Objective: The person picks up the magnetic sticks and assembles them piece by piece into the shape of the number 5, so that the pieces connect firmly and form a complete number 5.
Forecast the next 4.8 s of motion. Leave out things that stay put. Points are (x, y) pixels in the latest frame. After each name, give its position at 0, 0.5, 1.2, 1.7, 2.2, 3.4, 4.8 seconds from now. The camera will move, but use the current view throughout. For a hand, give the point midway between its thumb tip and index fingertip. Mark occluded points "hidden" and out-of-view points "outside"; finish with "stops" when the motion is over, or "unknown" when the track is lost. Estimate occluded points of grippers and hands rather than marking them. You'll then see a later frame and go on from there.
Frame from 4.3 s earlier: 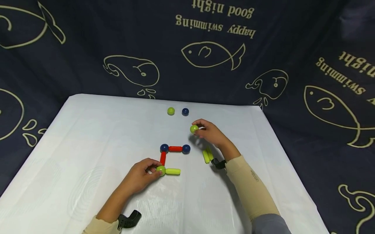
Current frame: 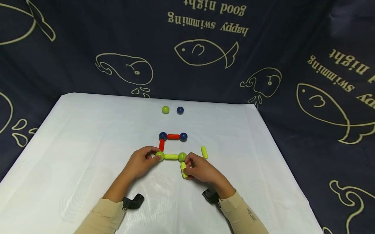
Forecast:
blue magnetic ball: (180, 110) (180, 110) (180, 110) (180, 110) (180, 110) (180, 110) (192, 150)
left hand: (160, 156) (160, 155) (160, 155) (160, 155) (160, 155) (160, 155) (171, 158)
right hand: (184, 169) (184, 169) (193, 161) (205, 151) (198, 135) (178, 109) (192, 150)

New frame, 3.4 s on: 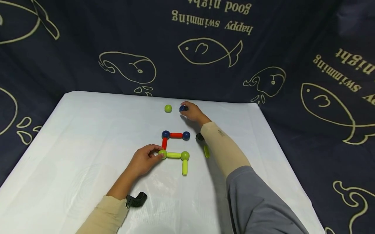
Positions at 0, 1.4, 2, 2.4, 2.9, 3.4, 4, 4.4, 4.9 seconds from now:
blue magnetic ball: (183, 109) (195, 150) (190, 167) (188, 174) (187, 178) (186, 179) (184, 179) (187, 179) (187, 180)
left hand: (163, 154) (173, 157) (176, 157) (177, 157) (177, 156) (177, 156) (177, 156) (177, 156) (175, 153)
right hand: (181, 108) (195, 150) (189, 169) (187, 176) (186, 181) (185, 183) (183, 181) (186, 181) (199, 158)

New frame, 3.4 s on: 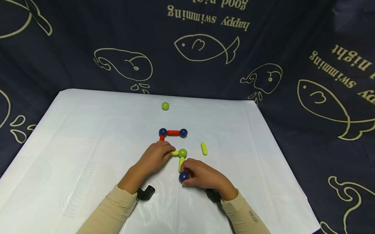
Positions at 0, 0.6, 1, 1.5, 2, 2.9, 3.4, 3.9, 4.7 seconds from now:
green magnetic stick: (204, 148) (204, 148) (204, 148) (204, 148) (204, 149) (197, 154) (180, 165) (175, 172) (172, 175)
left hand: (174, 153) (174, 153) (174, 153) (172, 151) (158, 152) stops
right hand: (182, 180) (180, 179) (183, 179) (196, 155) (202, 151) (198, 155) (181, 167) (176, 174) (179, 173)

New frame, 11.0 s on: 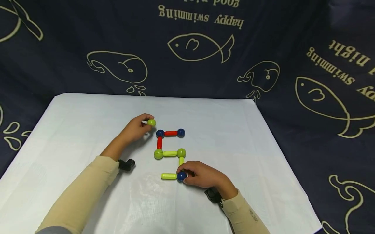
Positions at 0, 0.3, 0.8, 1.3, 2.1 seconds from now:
green magnetic ball: (151, 123) (144, 143) (149, 166) (152, 175) (154, 176)
left hand: (152, 122) (146, 143) (151, 166) (154, 177) (156, 178)

